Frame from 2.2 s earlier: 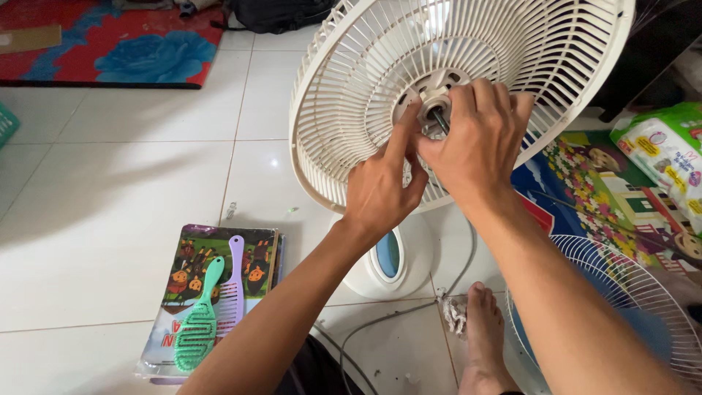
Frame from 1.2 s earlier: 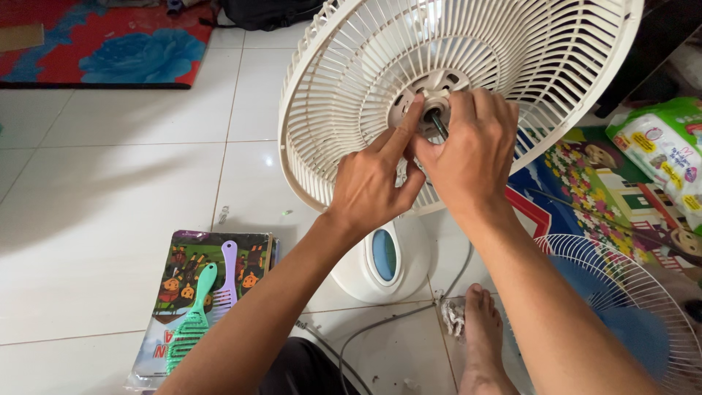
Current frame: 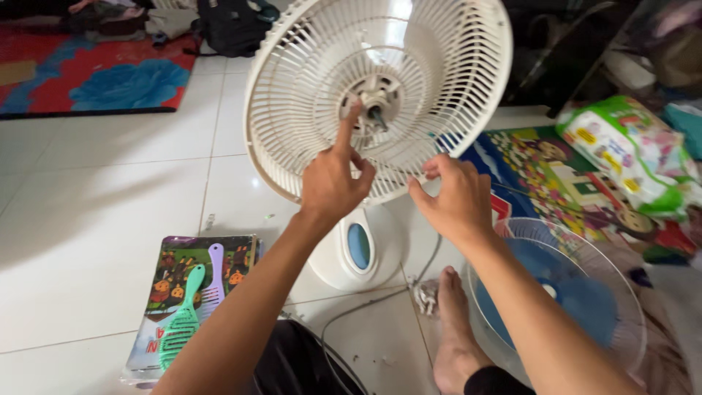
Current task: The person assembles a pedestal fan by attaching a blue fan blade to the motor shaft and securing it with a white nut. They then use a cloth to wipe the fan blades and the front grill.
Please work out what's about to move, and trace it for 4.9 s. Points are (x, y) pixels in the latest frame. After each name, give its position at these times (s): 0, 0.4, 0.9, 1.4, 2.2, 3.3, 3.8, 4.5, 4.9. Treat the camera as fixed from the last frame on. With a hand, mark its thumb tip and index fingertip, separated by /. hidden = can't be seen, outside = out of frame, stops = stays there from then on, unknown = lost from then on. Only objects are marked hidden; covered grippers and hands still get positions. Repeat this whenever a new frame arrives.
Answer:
blue fan blade: (548, 294) (548, 294) (548, 294) (559, 291) (560, 293) (558, 276) (556, 269) (553, 226) (503, 188)
small white cap nut: (548, 291) (548, 291) (548, 291) (548, 291) (548, 291) (565, 283) (587, 307) hidden hidden
left hand: (366, 168)/(351, 100) (467, 249)/(467, 214) (537, 338)/(533, 311) (542, 326)/(524, 293) (561, 326)/(530, 286) (564, 294)/(532, 291) (554, 285)/(526, 285) (550, 246)/(525, 242) (501, 212)/(471, 209)
right hand: (410, 182)/(426, 170) (510, 238)/(521, 258) (564, 339)/(580, 336) (544, 345)/(568, 331) (531, 346)/(575, 325) (589, 312)/(613, 293) (581, 310)/(595, 305) (587, 261)/(614, 237) (505, 225)/(547, 167)

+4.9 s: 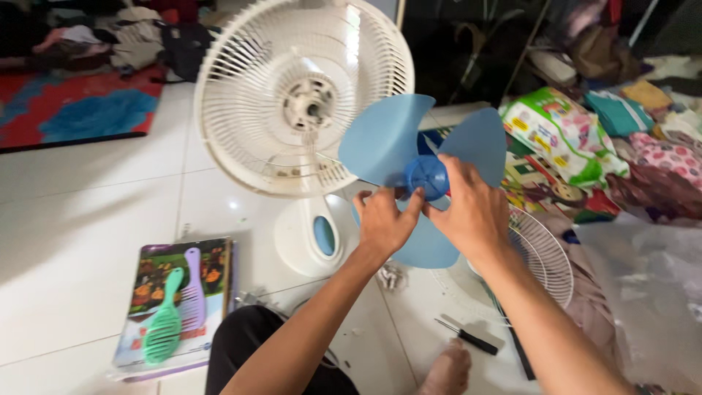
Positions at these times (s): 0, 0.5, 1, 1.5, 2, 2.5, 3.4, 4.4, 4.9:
blue fan blade: (426, 178) (357, 165) (344, 148) (347, 147) (346, 146) (344, 146) (343, 137) (343, 133) (334, 132)
left hand: (422, 193)/(404, 196) (351, 181)/(334, 173) (336, 163)/(326, 150) (340, 161)/(329, 145) (338, 158)/(328, 144) (337, 157)/(328, 140) (330, 145)/(325, 139) (340, 153)/(318, 136) (329, 149)/(308, 136)
right hand: (422, 200)/(442, 155) (376, 194)/(366, 136) (358, 174)/(369, 132) (360, 176)/(375, 132) (358, 173)/(367, 131) (356, 173)/(364, 132) (354, 165)/(360, 118) (350, 158)/(361, 120) (350, 138)/(356, 126)

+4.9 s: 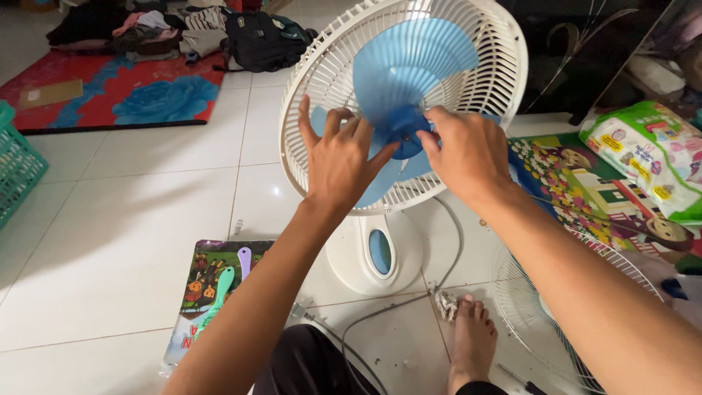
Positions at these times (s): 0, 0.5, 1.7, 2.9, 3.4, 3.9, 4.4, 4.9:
left hand: (393, 147)/(368, 131) (381, 159)/(375, 144) (388, 182)/(387, 147) (349, 171)/(322, 126) (372, 290)/(365, 266) (461, 312)/(460, 298) (468, 309)/(470, 299) (430, 339)/(438, 329)
right hand: (420, 136)/(429, 120) (419, 143)/(430, 128) (406, 166)/(419, 145) (411, 167)/(427, 134) (409, 155)/(425, 125) (435, 145)/(459, 115) (460, 162)/(481, 147) (500, 209)/(526, 192)

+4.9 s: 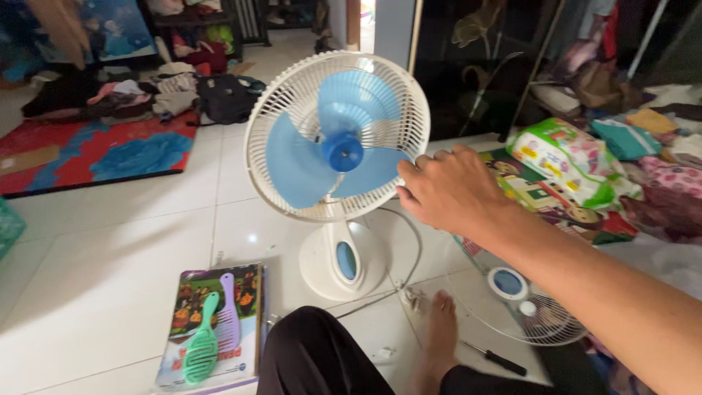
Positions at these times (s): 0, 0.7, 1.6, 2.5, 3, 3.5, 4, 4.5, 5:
small white cap nut: (528, 308) (528, 308) (532, 298) (533, 265) (506, 221) (398, 178) (348, 163) stops
left hand: (402, 337)/(409, 328) (421, 292)/(425, 284) (527, 303)/(530, 288) (528, 266)/(530, 268) (500, 222)/(503, 229) (392, 180)/(390, 183) (337, 163)/(323, 140) (330, 169)/(320, 154) (331, 170)/(321, 154)
right hand: (402, 189)/(416, 175) (557, 268)/(570, 271) (534, 299)/(539, 289) (533, 267)/(543, 252) (508, 229)/(523, 214) (395, 187)/(405, 167) (341, 173)/(351, 161) (338, 170)/(347, 159) (337, 163)/(351, 165)

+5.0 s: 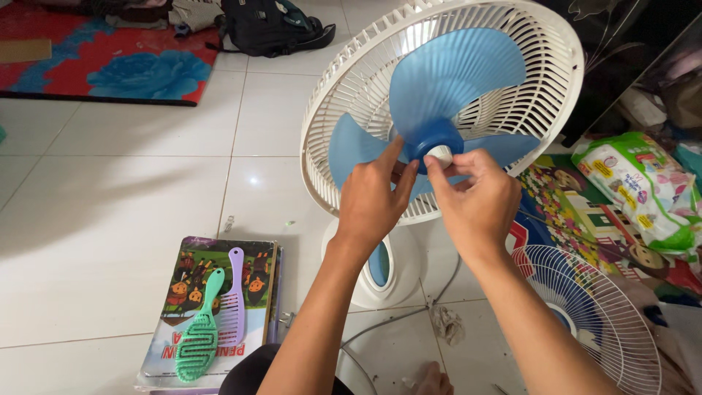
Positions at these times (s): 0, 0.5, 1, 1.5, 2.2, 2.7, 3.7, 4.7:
left hand: (415, 166)/(403, 138) (417, 165)/(404, 139) (436, 169)/(399, 135) (432, 169)/(404, 167) (424, 161)/(405, 134) stops
right hand: (429, 160)/(448, 166) (438, 149)/(439, 177) (454, 148)/(426, 172) (439, 156)/(443, 169) (441, 176)/(448, 149) (442, 185)/(458, 158) (437, 172)/(463, 142) (438, 169)/(456, 152)

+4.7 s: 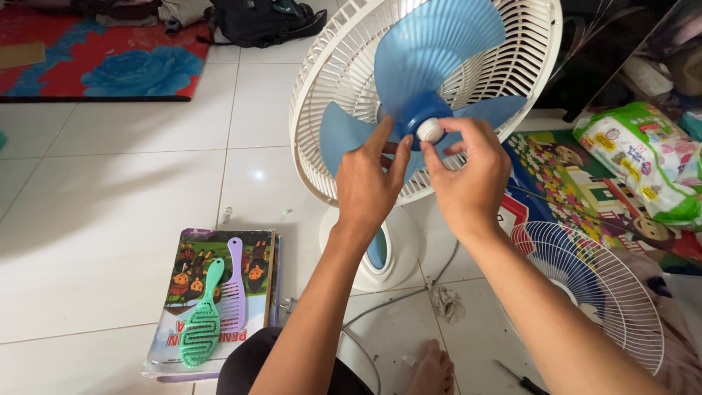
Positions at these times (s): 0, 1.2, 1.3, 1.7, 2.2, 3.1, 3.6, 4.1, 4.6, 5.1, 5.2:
right hand: (424, 144)/(441, 126) (418, 158)/(428, 132) (421, 155)/(436, 130) (412, 168)/(420, 135) (414, 168)/(427, 130) (416, 174)/(427, 133) (412, 174)/(420, 134) (421, 169)/(430, 133) (421, 136)/(442, 135) (424, 133)/(447, 127) (426, 130)/(446, 128)

